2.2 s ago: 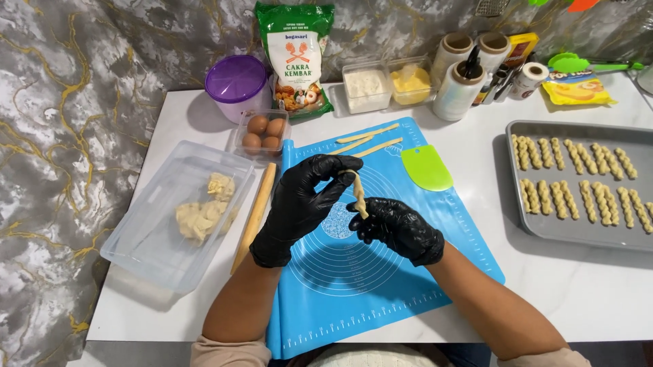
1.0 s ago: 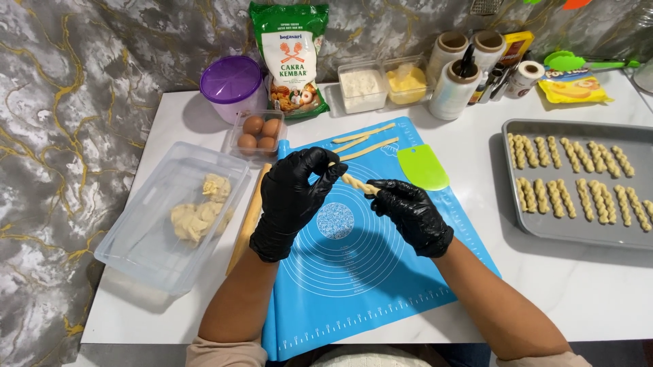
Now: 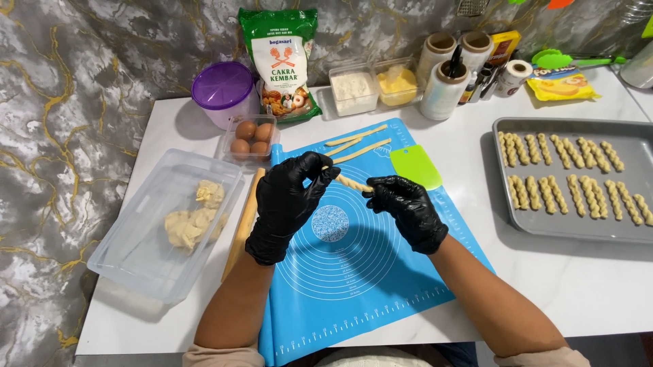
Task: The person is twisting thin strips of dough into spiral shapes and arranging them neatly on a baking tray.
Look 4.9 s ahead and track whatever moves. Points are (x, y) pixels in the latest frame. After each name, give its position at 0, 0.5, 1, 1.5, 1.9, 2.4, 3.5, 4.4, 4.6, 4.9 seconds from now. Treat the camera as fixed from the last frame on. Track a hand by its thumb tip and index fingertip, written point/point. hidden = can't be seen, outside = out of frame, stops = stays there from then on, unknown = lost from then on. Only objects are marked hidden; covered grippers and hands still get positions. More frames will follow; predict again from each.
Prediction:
twisted dough strip: (350, 182) (351, 182) (357, 179) (358, 179) (363, 189) (347, 188) (373, 210) (373, 200) (376, 198) (372, 203)
left hand: (330, 165)/(329, 168) (331, 165)/(332, 167) (333, 163)/(332, 169) (333, 166)/(333, 168) (341, 196)/(340, 191) (330, 172)/(334, 171) (371, 232)/(379, 190) (364, 215)/(375, 201) (366, 218)/(379, 203) (365, 215)/(375, 195)
right hand: (376, 190)/(371, 178) (375, 189)/(371, 177) (379, 188)/(377, 171) (380, 181)/(378, 169) (384, 189)/(381, 172) (365, 204)/(363, 194) (382, 194)/(376, 178) (379, 187)/(371, 181) (400, 184)/(410, 151) (408, 185)/(439, 149)

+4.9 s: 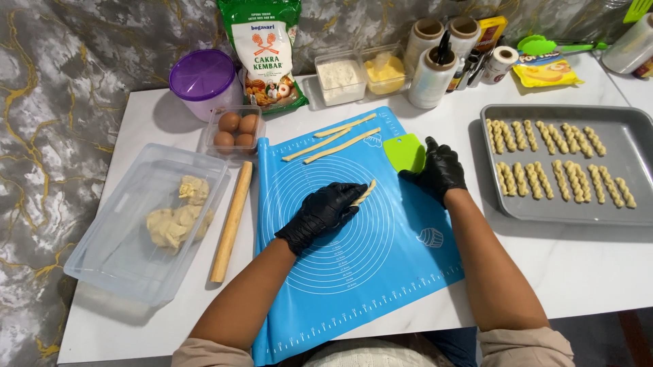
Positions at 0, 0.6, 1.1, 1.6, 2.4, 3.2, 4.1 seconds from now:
twisted dough strip: (364, 195) (361, 200) (360, 201) (361, 200) (355, 207) (354, 208) (399, 179)
green dough scraper: (405, 154) (366, 174) (361, 176) (403, 154) (403, 165) stops
small dough offcut: hidden hidden hidden (373, 182) hidden (222, 152) hidden
left hand: (357, 207)/(367, 187) (359, 208)/(367, 194) (358, 208)/(365, 195) (358, 211)/(368, 192) (351, 193)/(360, 173) (218, 158)/(222, 149) (291, 180)/(300, 167)
right hand: (400, 175)/(429, 138) (379, 186)/(380, 167) (372, 189)/(376, 179) (413, 162)/(418, 133) (373, 176)/(370, 176) (370, 195)/(366, 187) (397, 178)/(393, 168)

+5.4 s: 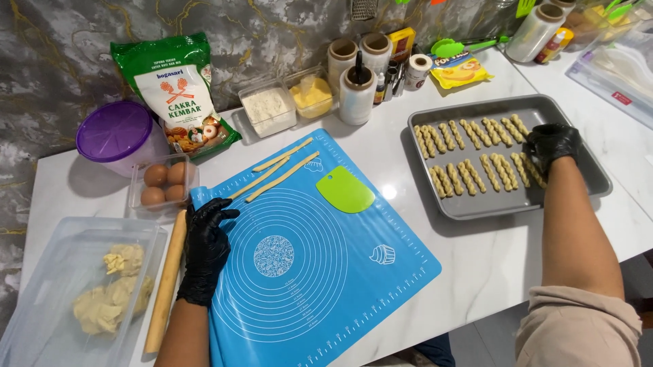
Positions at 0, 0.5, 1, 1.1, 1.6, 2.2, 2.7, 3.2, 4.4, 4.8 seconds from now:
thin dough strip: (282, 178) (282, 178) (282, 178) (282, 178) (290, 175) (292, 169) (332, 197) (314, 271) (321, 272) (312, 276)
left hand: (215, 238)/(237, 213) (212, 236)/(236, 213) (222, 225)/(228, 205) (235, 220)/(240, 203) (257, 198)/(255, 195) (284, 167)/(286, 159) (318, 181)/(321, 166) (266, 298)/(269, 285) (339, 364)/(320, 301) outside/(331, 313)
right hand: (524, 135)/(530, 128) (524, 115)/(528, 104) (335, 211)/(326, 195) (333, 218)/(330, 197) (342, 205)/(338, 181) (343, 202)/(341, 179) (336, 228)/(320, 209) (356, 247)/(347, 239) (331, 267)/(320, 231) (295, 239)/(279, 211)

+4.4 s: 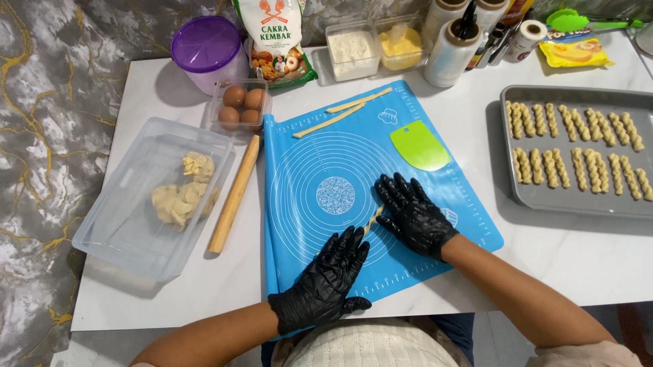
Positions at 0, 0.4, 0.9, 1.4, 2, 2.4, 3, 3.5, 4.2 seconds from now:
thin dough strip: (372, 220) (363, 222) (356, 212) (356, 203) (344, 225) (341, 234) (354, 214) (355, 220) (369, 216)
left hand: (373, 306)/(368, 246) (374, 322)/(375, 260) (371, 307)/(374, 253) (348, 297)/(336, 237) (368, 340)/(370, 274) (341, 327)/(354, 277) (386, 179)/(401, 159) (357, 181)/(374, 162) (348, 162)/(345, 165)
right hand: (380, 220)/(378, 183) (351, 185)/(341, 155) (313, 170)/(304, 140) (390, 205)/(377, 172) (312, 185)/(300, 156) (311, 181)/(297, 153) (306, 281)/(284, 252) (358, 312)/(333, 275) (394, 281)/(393, 274)

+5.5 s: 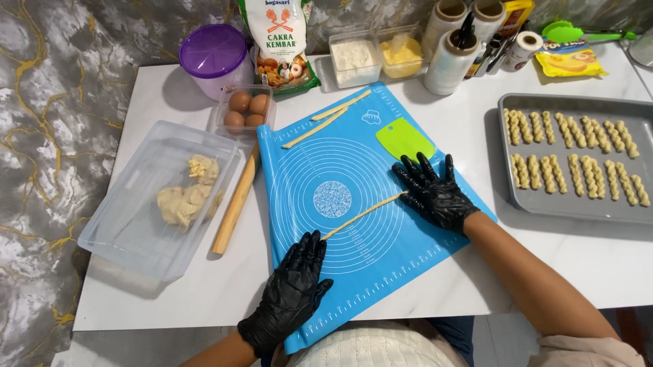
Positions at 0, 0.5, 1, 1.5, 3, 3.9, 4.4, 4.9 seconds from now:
thin dough strip: (363, 214) (383, 232) (381, 230) (378, 228) (373, 221) (368, 167) (363, 169) (354, 171)
blue silicone baking mat: (358, 209) (381, 224) stops
left hand: (333, 278)/(324, 242) (323, 254)/(334, 233) (312, 246)/(336, 237) (310, 249)/(334, 240) (306, 246)/(327, 235) (314, 172)/(322, 155) (358, 158)/(360, 148) (360, 154)/(358, 144)
right hand: (401, 196)/(393, 165) (430, 234)/(430, 200) (420, 213)/(416, 180) (403, 188)/(409, 153) (407, 181)/(409, 181) (411, 155)/(409, 144) (374, 157)/(374, 142) (370, 151)/(371, 134)

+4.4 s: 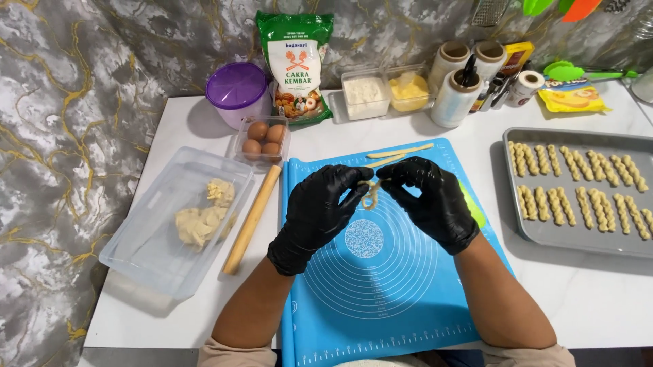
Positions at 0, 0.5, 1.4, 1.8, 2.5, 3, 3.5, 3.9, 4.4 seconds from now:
green dough scraper: (470, 205) (470, 205) (470, 205) (470, 205) (470, 205) (470, 205) (470, 205) (470, 205) (443, 196)
thin dough strip: (370, 196) (361, 197) (373, 194) (377, 190) (383, 196) (384, 212) (380, 215) (381, 216) (385, 209)
left hand: (365, 185)/(368, 175) (367, 182)/(366, 172) (362, 182)/(366, 169) (363, 177)/(363, 171) (367, 197)/(364, 193) (367, 226)/(365, 222) (367, 224)/(360, 222) (369, 231)/(368, 226) (369, 229)/(370, 225)
right hand: (380, 184)/(381, 170) (377, 179)/(378, 163) (385, 213)/(382, 189) (397, 202)/(392, 189) (408, 192)/(400, 186) (399, 203)/(390, 196) (395, 202)/(390, 199) (396, 197)/(392, 198) (433, 214)/(444, 178)

